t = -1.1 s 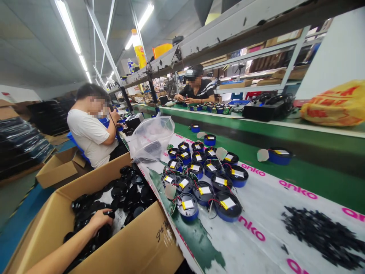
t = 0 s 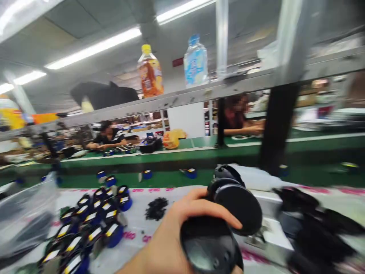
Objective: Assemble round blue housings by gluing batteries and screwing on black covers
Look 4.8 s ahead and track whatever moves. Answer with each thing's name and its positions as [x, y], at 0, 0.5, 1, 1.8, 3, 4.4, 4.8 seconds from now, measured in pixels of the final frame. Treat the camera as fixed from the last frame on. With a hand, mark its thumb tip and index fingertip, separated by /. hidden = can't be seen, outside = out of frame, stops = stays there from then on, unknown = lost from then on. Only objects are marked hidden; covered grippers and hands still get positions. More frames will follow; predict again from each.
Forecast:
handful of black round covers: [222, 225] outside [327, 228] [325, 241] hidden hidden hidden

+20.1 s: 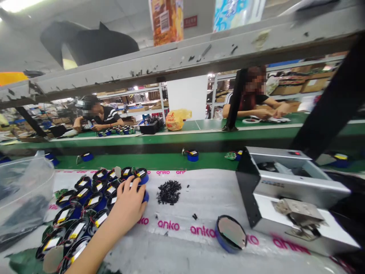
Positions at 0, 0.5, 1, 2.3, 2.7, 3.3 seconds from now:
white glue squeeze bottle: hidden outside [269, 156] [284, 158] stops
round blue housing with grey disc: [230, 234] [230, 234] [228, 231] [228, 250] [226, 248] [229, 251]
black round cover: hidden hidden hidden outside outside [252, 250]
left hand: [142, 196]/[145, 186] [159, 187]/[159, 180] [229, 249]/[238, 218] [231, 265]/[241, 247] [230, 247]/[243, 250] [240, 246]/[250, 245]

